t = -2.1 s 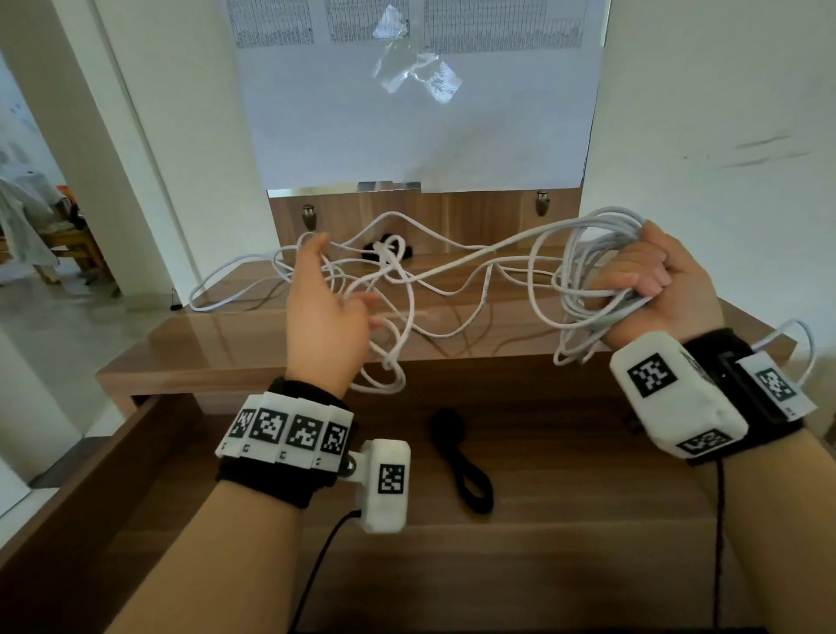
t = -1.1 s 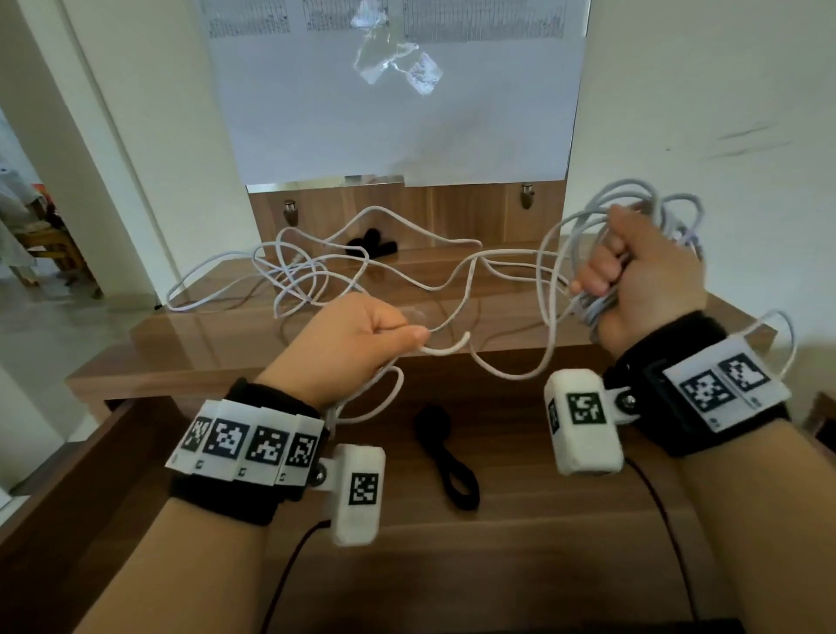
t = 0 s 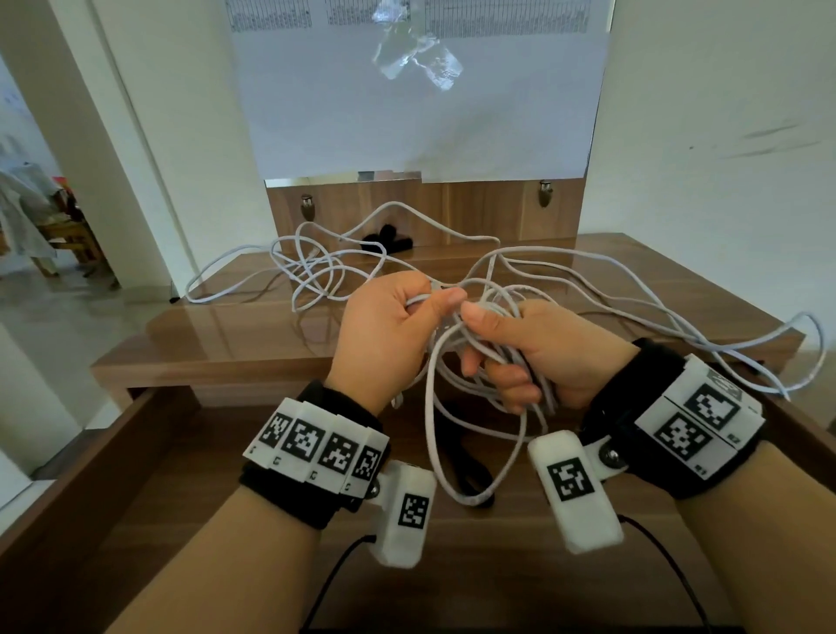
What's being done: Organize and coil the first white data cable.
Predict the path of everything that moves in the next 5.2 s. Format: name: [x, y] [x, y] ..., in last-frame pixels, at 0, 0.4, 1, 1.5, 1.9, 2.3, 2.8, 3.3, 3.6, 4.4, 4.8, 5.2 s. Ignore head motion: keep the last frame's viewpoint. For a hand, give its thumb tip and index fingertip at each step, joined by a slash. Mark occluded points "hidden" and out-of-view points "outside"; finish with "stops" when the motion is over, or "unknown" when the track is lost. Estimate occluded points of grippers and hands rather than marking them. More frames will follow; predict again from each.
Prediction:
white data cable: [486, 366] [475, 346] [483, 335] [606, 259] [615, 257] [631, 274] [607, 244] [568, 246] [533, 257] [512, 285] [530, 272] [531, 276]
left hand: [456, 282]/[426, 325] [446, 325]/[456, 270] [455, 299]/[438, 331] [359, 253]/[356, 245] [384, 266]/[367, 301] [285, 243]/[291, 267] [394, 257]/[404, 210] [439, 281]/[449, 239] [448, 291]/[460, 250] [480, 297]/[441, 285] [414, 258]/[414, 281] [388, 273]/[382, 285]
right hand: [462, 301]/[467, 360] [475, 304]/[472, 326] [509, 251]/[526, 304] [656, 201]/[684, 251] [673, 202]/[703, 254] [696, 224]/[712, 268] [634, 214]/[629, 261] [558, 238]/[561, 289] [521, 247]/[500, 293] [458, 310]/[474, 324] [482, 286]/[496, 316] [495, 280]/[510, 319]

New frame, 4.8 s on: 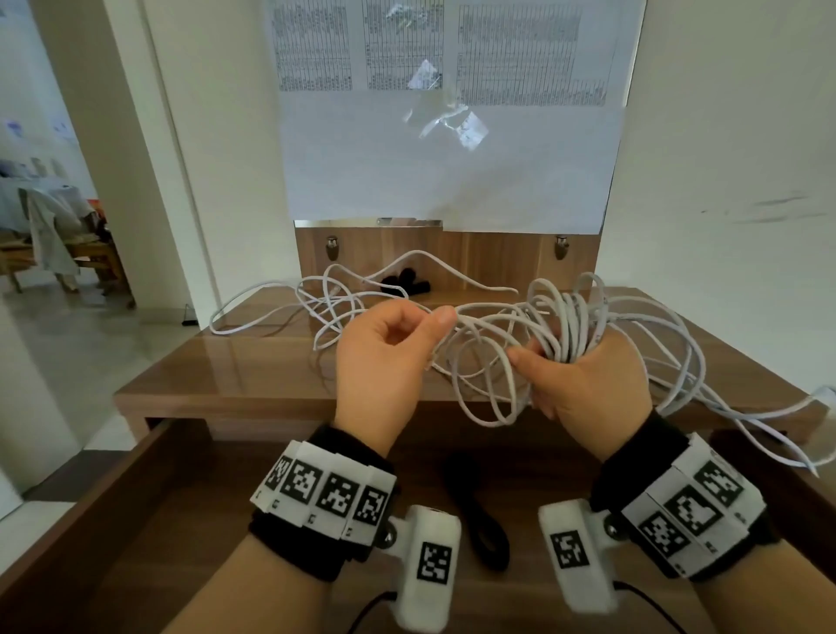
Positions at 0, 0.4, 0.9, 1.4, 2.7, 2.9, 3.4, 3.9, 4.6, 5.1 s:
white data cable: [555, 333] [556, 337] [621, 335] [589, 327] [563, 365] [562, 350] [549, 345] [530, 374] [488, 413] [494, 410]
left hand: [443, 312]/[442, 334] [415, 324]/[411, 336] [264, 314]/[282, 325] [477, 346]/[468, 368] [487, 392]/[478, 427] [449, 329]/[430, 363] [449, 331]/[499, 332] [503, 347]/[482, 396] [476, 461]/[491, 332] [474, 440]/[500, 399]
right hand: [507, 343]/[520, 373] [520, 338]/[534, 376] [649, 279]/[654, 302] [562, 310]/[567, 342] [578, 290]/[579, 332] [587, 283]/[589, 322] [508, 336]/[495, 358] [480, 384]/[476, 396] [467, 454]/[482, 452] [495, 454]/[513, 454]

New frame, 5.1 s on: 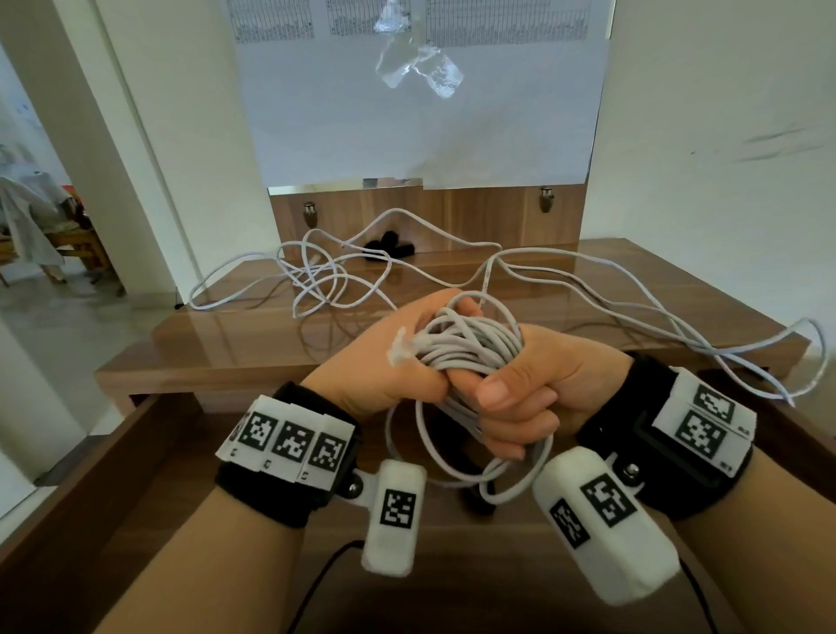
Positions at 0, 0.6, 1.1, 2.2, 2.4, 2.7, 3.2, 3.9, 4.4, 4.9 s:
white data cable: [468, 359] [488, 353] [462, 336] [475, 367] [447, 329] [483, 332] [459, 316] [465, 311] [498, 321] [514, 308]
left hand: [453, 392]/[477, 351] [477, 351]/[498, 325] [440, 280]/[443, 309] [458, 329]/[454, 320] [407, 306]/[412, 299] [468, 317]/[473, 307] [420, 280]/[436, 285] [422, 280]/[437, 286] [488, 297]/[467, 288] [471, 337]/[506, 293]
right hand: [463, 399]/[483, 399] [489, 301]/[494, 316] [468, 317]/[457, 331] [466, 341]/[453, 334] [455, 338]/[442, 313] [489, 291]/[478, 283] [475, 284]/[465, 284] [475, 292]/[456, 299] [499, 278]/[502, 297] [538, 241]/[537, 291]

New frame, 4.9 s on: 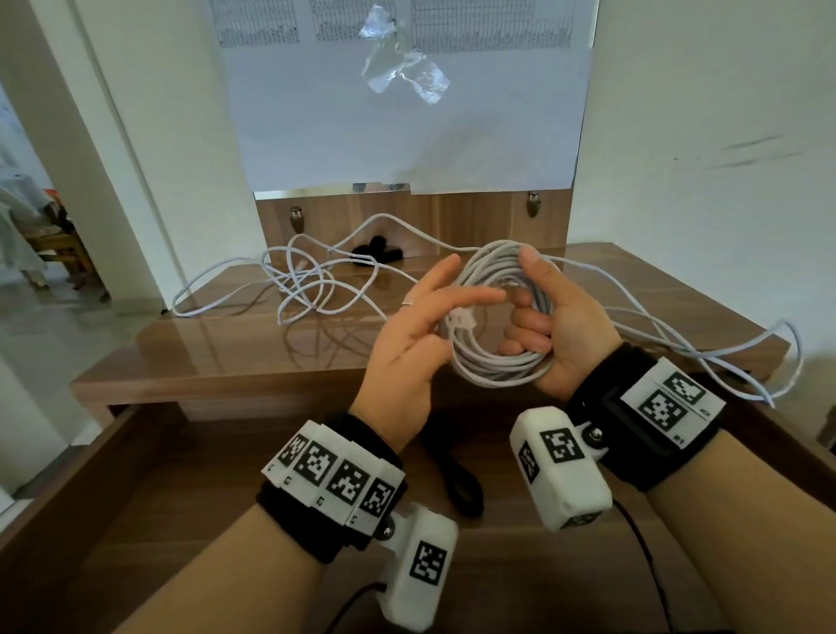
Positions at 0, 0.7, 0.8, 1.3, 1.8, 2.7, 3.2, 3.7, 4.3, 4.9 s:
white data cable: [499, 314] [484, 325] [482, 330] [450, 324] [434, 352] [454, 341] [453, 352] [456, 351] [473, 343] [485, 332]
left hand: [456, 343]/[491, 299] [481, 341]/[472, 329] [482, 346]/[481, 339] [425, 281]/[433, 308] [417, 296]/[415, 326] [435, 310]/[450, 325] [435, 326]/[448, 335] [438, 323]/[447, 337] [450, 326]/[461, 331] [468, 340]/[474, 341]
right hand: [522, 247]/[522, 297] [509, 253]/[506, 303] [506, 253]/[506, 306] [477, 288]/[453, 318] [479, 303]/[450, 326] [482, 336]/[469, 328] [470, 353]/[468, 323] [448, 370]/[464, 317] [481, 334]/[454, 323] [514, 275]/[517, 310]

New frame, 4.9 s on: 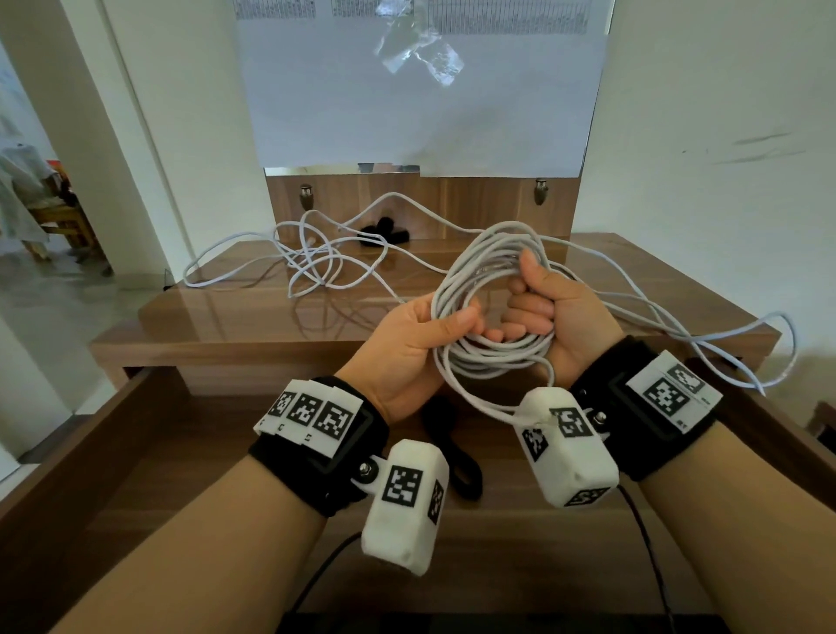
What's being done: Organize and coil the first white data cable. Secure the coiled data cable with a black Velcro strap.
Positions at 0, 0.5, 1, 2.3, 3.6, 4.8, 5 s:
white data cable: [491, 306] [458, 312] [418, 284] [460, 352] [403, 347] [439, 310] [438, 314]
black Velcro strap: [453, 448] [453, 448] [453, 448] [453, 448] [453, 448] [455, 356] [469, 342]
left hand: [476, 312]/[481, 314] [432, 279]/[435, 294] [395, 265]/[404, 271] [460, 307]/[462, 324] [407, 300]/[403, 323] [466, 318]/[453, 299] [461, 319]/[450, 300]
right hand: [521, 253]/[523, 286] [469, 308]/[456, 299] [463, 302]/[451, 279] [466, 353]/[455, 303] [471, 433]/[469, 432] [472, 338]/[456, 348] [481, 313]/[470, 311]

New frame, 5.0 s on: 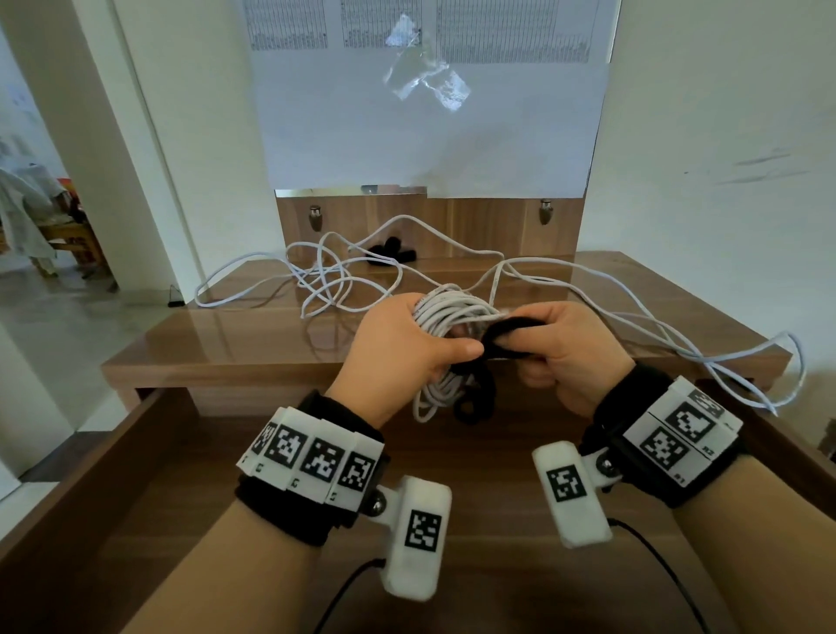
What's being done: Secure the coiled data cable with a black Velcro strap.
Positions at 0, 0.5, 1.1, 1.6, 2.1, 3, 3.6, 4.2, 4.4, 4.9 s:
white data cable: [451, 337] [452, 325] [450, 320] [442, 338] [455, 358] [460, 380] [438, 374] [447, 379] [440, 365] [509, 381]
black Velcro strap: [483, 366] [490, 367] [472, 360] [509, 330] [565, 352] [528, 356] [490, 383] [484, 383] [483, 382] [486, 388]
left hand: [474, 343]/[463, 323] [472, 316]/[472, 296] [457, 307]/[467, 297] [443, 307]/[454, 301] [464, 320]/[467, 335] [472, 300]/[471, 360] [434, 288]/[440, 331] [474, 298]/[462, 352] [444, 283]/[448, 336] [498, 337]/[488, 374]
right hand: [494, 337]/[483, 334] [486, 320]/[482, 320] [503, 310]/[534, 330] [513, 306]/[497, 354] [523, 314]/[488, 305] [495, 305]/[486, 331] [451, 336]/[441, 282] [473, 319]/[479, 312] [459, 342]/[468, 315] [517, 291]/[490, 324]

